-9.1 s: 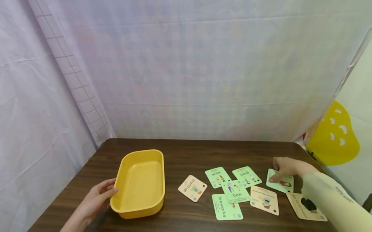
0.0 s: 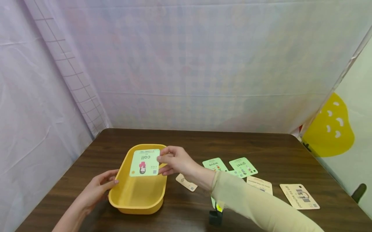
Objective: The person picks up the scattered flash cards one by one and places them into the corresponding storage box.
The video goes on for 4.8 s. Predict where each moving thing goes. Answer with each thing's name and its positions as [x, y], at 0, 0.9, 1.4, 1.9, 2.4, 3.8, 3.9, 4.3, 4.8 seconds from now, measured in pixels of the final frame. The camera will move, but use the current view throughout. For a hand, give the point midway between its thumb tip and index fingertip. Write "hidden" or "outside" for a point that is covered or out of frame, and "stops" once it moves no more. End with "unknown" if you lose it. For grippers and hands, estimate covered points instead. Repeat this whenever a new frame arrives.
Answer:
green "call" flash card: [145, 162] [142, 190] stops
right hand: [164, 157] [167, 149] [175, 152] [182, 154] [188, 158] [198, 165] [200, 165] [205, 165] [214, 163]

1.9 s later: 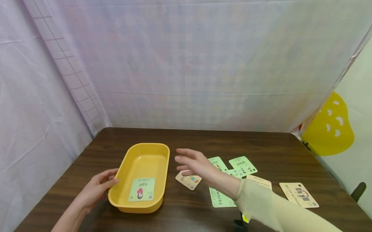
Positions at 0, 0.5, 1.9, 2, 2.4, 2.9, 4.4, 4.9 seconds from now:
right hand: [182, 153] [187, 157] [197, 164] [199, 164] [205, 164] [213, 162] [228, 168] [230, 172]

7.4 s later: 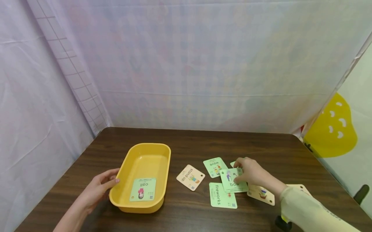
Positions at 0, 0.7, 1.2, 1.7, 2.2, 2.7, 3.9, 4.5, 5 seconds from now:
green "bow" flash card: [234, 180] [234, 180] [235, 179] [234, 174] [237, 169] [234, 168] [230, 154] [228, 145] [224, 138]
right hand: [238, 173] [241, 171] [244, 169] [245, 166] [247, 159] [245, 158] [241, 146] [242, 139] [240, 133]

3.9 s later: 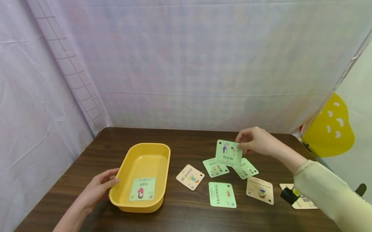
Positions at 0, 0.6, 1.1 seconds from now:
green "bow" flash card: [229, 153] [227, 144] [224, 138]
right hand: [240, 146] [241, 138] [239, 133]

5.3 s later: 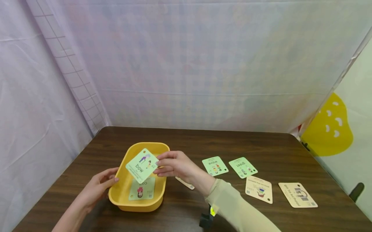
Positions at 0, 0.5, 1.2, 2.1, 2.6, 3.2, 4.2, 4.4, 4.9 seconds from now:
green "bow" flash card: [142, 166] [140, 189] stops
right hand: [163, 160] [164, 156] [166, 154] [171, 157] [175, 160] [184, 167] [199, 170] [203, 168] [215, 163]

